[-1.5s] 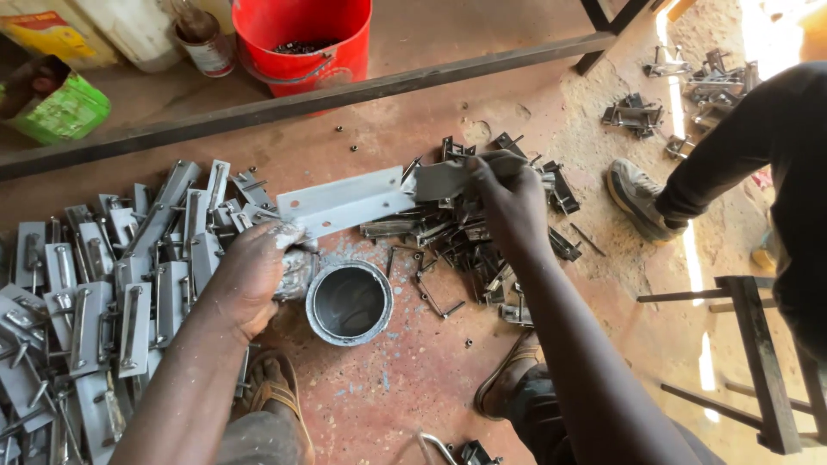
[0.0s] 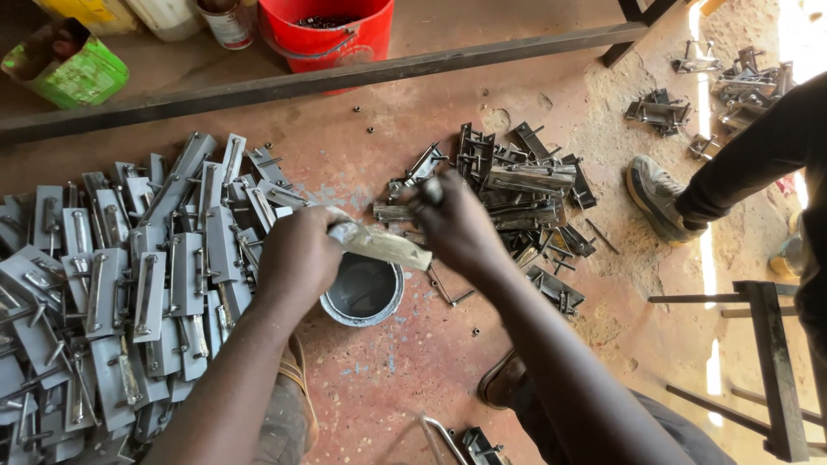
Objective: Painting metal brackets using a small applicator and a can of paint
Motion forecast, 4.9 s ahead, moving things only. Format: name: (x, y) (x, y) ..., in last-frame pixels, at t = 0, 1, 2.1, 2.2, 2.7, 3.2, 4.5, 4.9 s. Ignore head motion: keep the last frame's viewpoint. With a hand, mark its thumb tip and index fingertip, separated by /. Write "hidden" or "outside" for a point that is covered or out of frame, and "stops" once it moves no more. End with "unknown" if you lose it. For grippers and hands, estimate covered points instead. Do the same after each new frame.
grey painted angle bracket with holes: (381, 244) (374, 214) (378, 173) (374, 166) (373, 173) (396, 171) (377, 221) (374, 222)
metal strap with two bolts: (416, 234) (416, 234) (416, 234) (416, 234) (421, 248) (427, 261) (418, 217) (389, 227)
left hand: (343, 233)/(353, 226) (316, 207)/(324, 206) (345, 214)/(342, 208) (344, 212)/(341, 204) (342, 219)/(342, 210) (348, 224)/(360, 207) (333, 202)/(336, 197) (334, 200)/(338, 197)
right hand: (398, 197)/(406, 197) (446, 148)/(444, 168) (451, 259)/(462, 262) (443, 276)/(458, 277) (422, 257)/(416, 243) (438, 274)/(440, 251) (452, 216)/(430, 200) (437, 223)/(419, 209)

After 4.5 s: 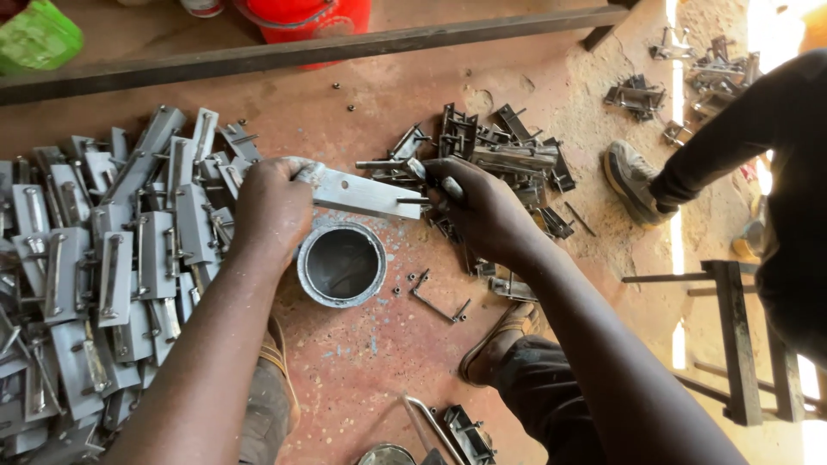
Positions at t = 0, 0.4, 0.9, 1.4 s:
grey painted angle bracket with holes: (362, 195) (360, 194) (374, 202) (390, 245)
metal strap with two bolts: (411, 178) (373, 188) (379, 198) (400, 237)
left hand: (316, 173)/(319, 169) (317, 171)/(321, 169) (339, 177)/(350, 175) (385, 211)/(388, 215)
right hand: (441, 187)/(419, 170) (425, 195)/(407, 180) (416, 200)/(410, 187) (406, 220)/(403, 213)

